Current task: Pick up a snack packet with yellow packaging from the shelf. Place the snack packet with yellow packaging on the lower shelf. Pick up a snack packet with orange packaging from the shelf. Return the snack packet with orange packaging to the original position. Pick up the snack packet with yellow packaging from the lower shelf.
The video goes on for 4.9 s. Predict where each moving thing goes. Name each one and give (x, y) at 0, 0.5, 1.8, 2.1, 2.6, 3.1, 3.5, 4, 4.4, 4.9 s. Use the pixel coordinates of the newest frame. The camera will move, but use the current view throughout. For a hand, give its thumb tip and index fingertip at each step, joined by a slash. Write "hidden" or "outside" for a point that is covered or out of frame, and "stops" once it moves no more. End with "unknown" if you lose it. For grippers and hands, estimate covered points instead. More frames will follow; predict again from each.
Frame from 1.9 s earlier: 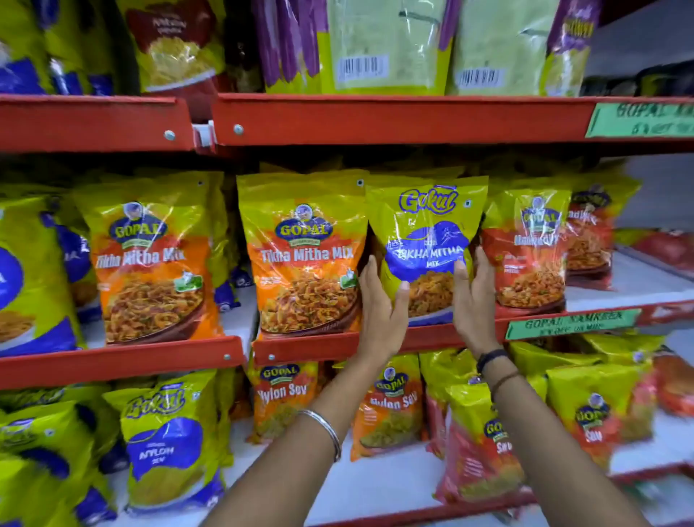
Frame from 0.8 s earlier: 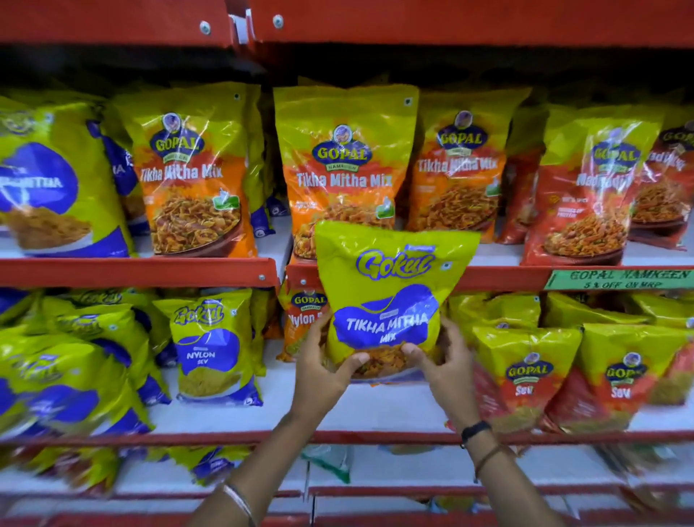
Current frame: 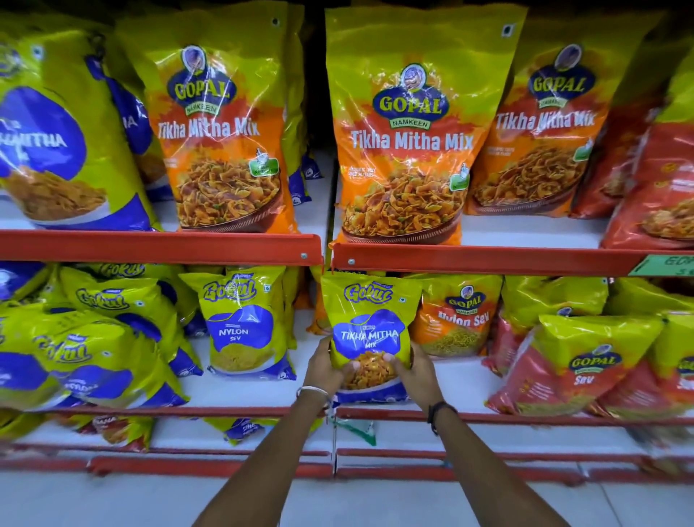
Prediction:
orange and yellow Gopal Tikha Mitha Mix packet: (217, 125) (217, 125) (319, 153) (405, 226) (447, 239) (603, 126) (583, 144) (573, 141) stops
left hand: (362, 366)/(341, 340) (286, 296)/(278, 268) (282, 261)/(231, 205) (375, 312)/(330, 259) (426, 318)/(375, 265) (551, 219)/(498, 156) (555, 211)/(508, 168) (529, 221)/(503, 179) (365, 329)/(342, 315) (358, 372)/(340, 346)
right hand: (385, 356)/(394, 339) (335, 277)/(337, 257) (354, 241)/(378, 200) (443, 295)/(447, 262) (486, 307)/(485, 272) (615, 210)/(635, 171) (608, 202)/(615, 173) (614, 205)/(635, 188) (428, 341)/(431, 333) (383, 373)/(393, 346)

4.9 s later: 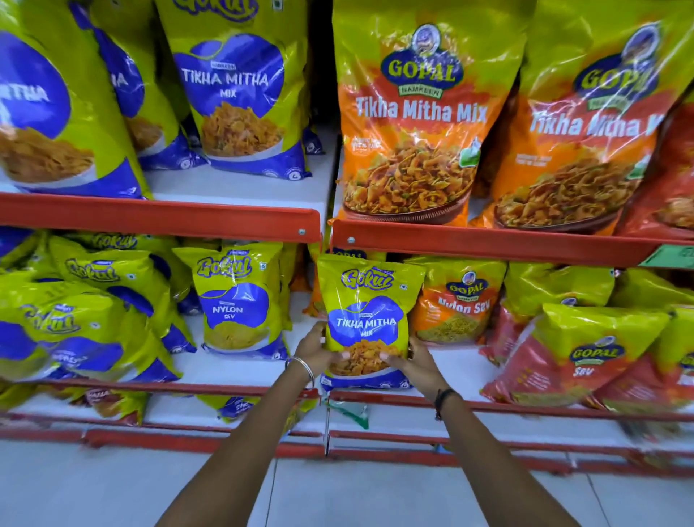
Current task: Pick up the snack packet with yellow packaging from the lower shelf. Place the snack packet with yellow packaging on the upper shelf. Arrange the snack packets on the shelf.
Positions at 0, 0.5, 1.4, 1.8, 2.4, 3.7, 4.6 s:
yellow and blue Gokul Tikha Mitha Mix packet: (367, 323) (330, 314) (242, 208) (211, 145) (220, 94) (217, 94) (223, 100)
left hand: (354, 355)/(336, 329) (313, 360)/(290, 324) (172, 251)/(179, 222) (145, 200)/(136, 168) (173, 127)/(166, 110) (185, 91)/(156, 33) (401, 174)/(401, 116)
right hand: (379, 358)/(390, 331) (356, 361)/(373, 322) (271, 262)/(290, 253) (237, 209)/(266, 187) (233, 139)/(259, 122) (225, 82)/(253, 30) (428, 155)/(456, 107)

